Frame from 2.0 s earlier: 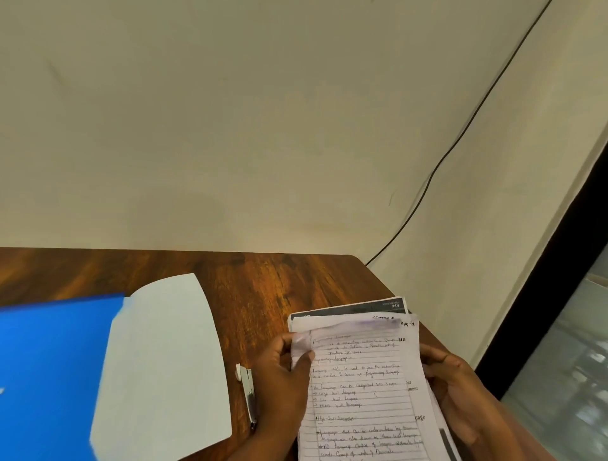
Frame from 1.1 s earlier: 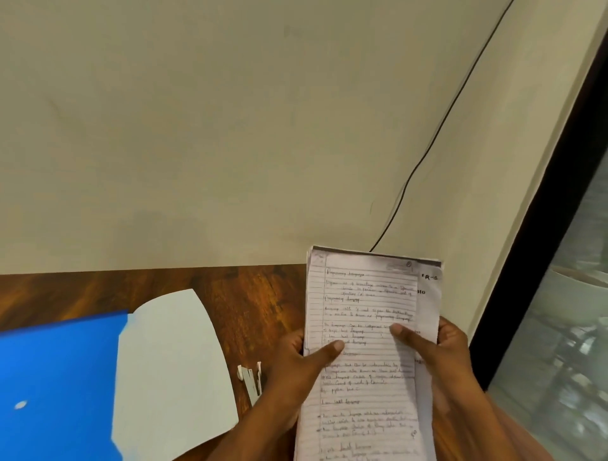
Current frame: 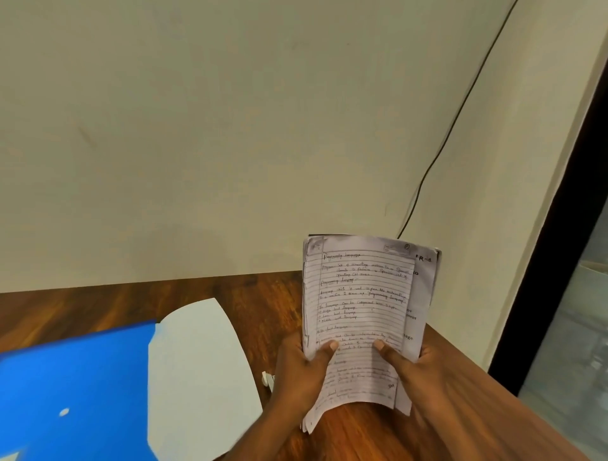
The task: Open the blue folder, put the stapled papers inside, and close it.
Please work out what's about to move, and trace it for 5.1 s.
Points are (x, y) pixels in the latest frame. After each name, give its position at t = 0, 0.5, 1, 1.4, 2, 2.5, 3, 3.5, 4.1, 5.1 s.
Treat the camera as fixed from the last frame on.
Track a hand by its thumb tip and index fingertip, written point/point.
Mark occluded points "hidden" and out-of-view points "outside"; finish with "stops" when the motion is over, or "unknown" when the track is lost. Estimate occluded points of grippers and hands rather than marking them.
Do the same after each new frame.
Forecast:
stack of handwritten papers: (364, 323) (342, 321) (346, 322) (375, 337) (379, 338) (378, 339) (360, 343) (353, 354) (319, 366) (233, 377)
blue plastic folder with white flap: (93, 401) (93, 401) (93, 401) (93, 401) (93, 401) (93, 401) (93, 401) (93, 401) (93, 401) (43, 440)
left hand: (335, 339)/(324, 331) (333, 352)/(323, 336) (343, 362)/(324, 338) (312, 338)/(303, 321) (330, 342)/(313, 330) (328, 350)/(309, 338) (304, 344)/(291, 323) (284, 347)/(281, 304) (235, 346)/(242, 317) (164, 378)/(128, 381)
right hand: (374, 347)/(380, 338) (386, 365)/(386, 353) (376, 365)/(385, 335) (414, 349)/(419, 337) (410, 358)/(419, 341) (403, 370)/(415, 355) (434, 344)/(431, 329) (376, 328)/(375, 316) (324, 338)/(307, 315) (245, 361)/(243, 347)

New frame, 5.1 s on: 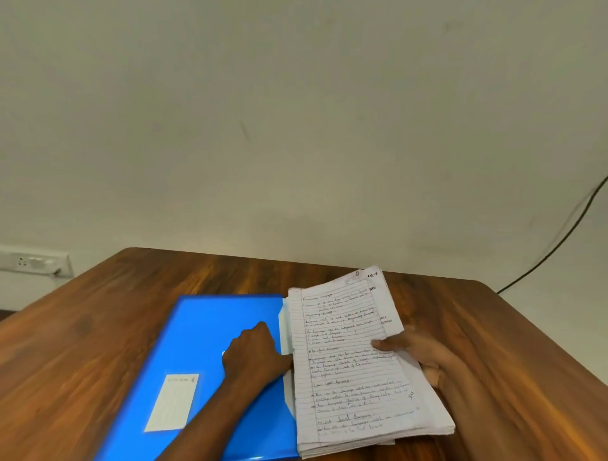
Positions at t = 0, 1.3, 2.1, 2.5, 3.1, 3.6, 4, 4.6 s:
stack of handwritten papers: (356, 366) (350, 359) (335, 357) (326, 357) (313, 365) (312, 367) stops
blue plastic folder with white flap: (217, 371) (217, 363) (213, 355) (218, 352) (221, 364) (225, 361) stops
left hand: (297, 348)/(269, 342) (272, 366)/(266, 340) (273, 323)/(265, 340) (280, 324)/(270, 343) (283, 331)/(275, 345) (283, 337)/(274, 351) (287, 342)/(276, 355) (285, 348)/(277, 357)
right hand: (372, 355)/(365, 339) (364, 346)/(357, 334) (348, 351)/(343, 342) (338, 350)/(332, 337) (320, 351)/(318, 337) (340, 352)/(340, 344) (315, 346)/(316, 346) (320, 344)/(324, 340)

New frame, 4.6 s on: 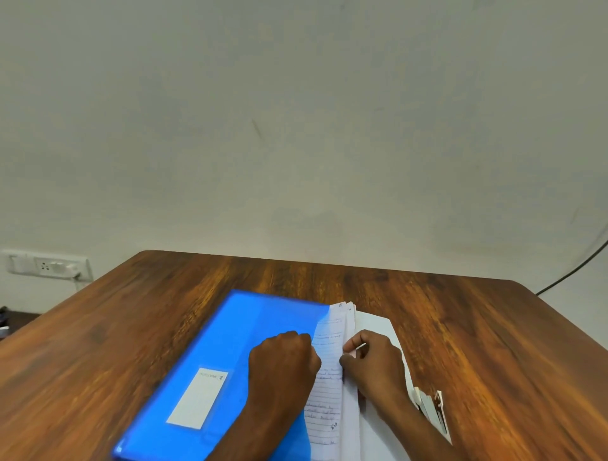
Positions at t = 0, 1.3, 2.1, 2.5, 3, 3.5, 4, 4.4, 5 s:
stack of handwritten papers: (329, 382) (328, 395) hidden hidden hidden hidden hidden hidden hidden
blue plastic folder with white flap: (244, 373) (257, 367) (255, 372) (255, 373) (265, 378) (267, 380) (262, 380) (269, 372) (276, 372)
left hand: (304, 360)/(296, 370) (316, 378)/(307, 379) (318, 373)/(305, 375) (325, 369)/(309, 376) (266, 341)/(224, 318) (268, 347)/(234, 343) (261, 350)/(224, 346) (252, 352)/(215, 353) (283, 405)/(245, 395)
right hand: (342, 355)/(346, 351) (325, 366)/(330, 361) (328, 364)/(322, 365) (332, 373)/(322, 366) (330, 348)/(333, 359) (318, 379)/(334, 361) (371, 343)/(417, 358) (360, 355)/(398, 356) (351, 358)/(382, 331)

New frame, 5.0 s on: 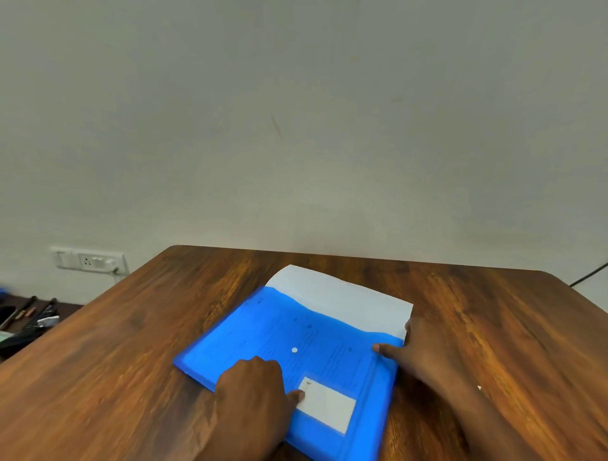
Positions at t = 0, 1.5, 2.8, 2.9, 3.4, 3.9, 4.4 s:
blue plastic folder with white flap: (299, 356) (331, 398) (331, 391) (330, 391) (330, 397) stops
left hand: (306, 386)/(270, 376) (308, 379)/(279, 338) (242, 321)/(254, 307) (240, 326)/(254, 314) (224, 335)/(252, 333) (320, 388)/(315, 358) (322, 377)/(323, 376)
right hand: (372, 346)/(403, 320) (398, 384)/(398, 320) (404, 317)/(410, 308) (401, 318)/(406, 307) (368, 394)/(358, 357) (334, 383)/(331, 378) (335, 374)/(331, 377)

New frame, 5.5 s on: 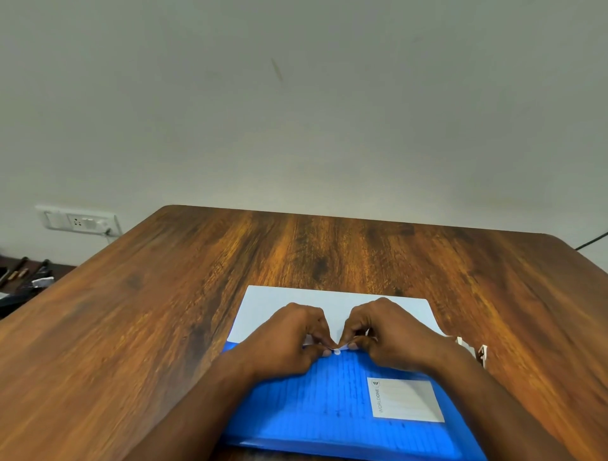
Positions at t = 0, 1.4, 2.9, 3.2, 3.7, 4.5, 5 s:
blue plastic folder with white flap: (337, 361) (336, 365) (337, 283) (336, 267) stops
white and metal stapler: (473, 354) (473, 354) hidden hidden hidden (495, 381) (526, 359)
left hand: (329, 347)/(338, 343) (335, 365)/(335, 327) (274, 266)/(262, 251) (278, 257)/(271, 245) (279, 255)/(271, 244) (335, 303)/(313, 273) (391, 352)/(365, 319)
right hand: (356, 339)/(339, 344) (341, 382)/(345, 343) (401, 283)/(423, 281) (393, 265)/(409, 263) (389, 266)/(406, 265) (450, 350)/(486, 332) (521, 367)/(534, 353)

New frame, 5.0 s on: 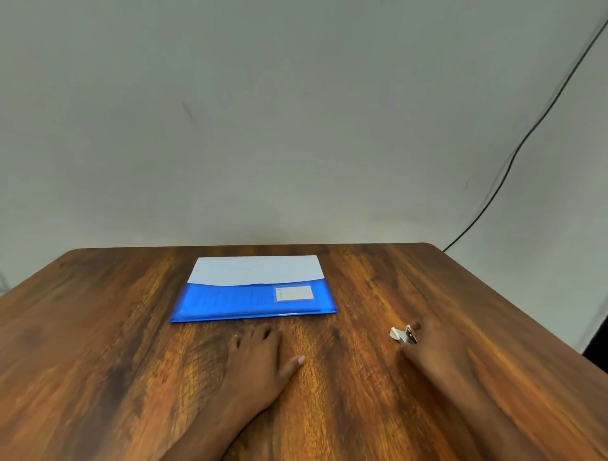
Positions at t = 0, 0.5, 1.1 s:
left hand: (304, 353)/(285, 331) (292, 347)/(268, 315) (255, 308)/(233, 284)
right hand: (402, 343)/(410, 331) (319, 348)/(332, 329) (279, 297)/(297, 294)

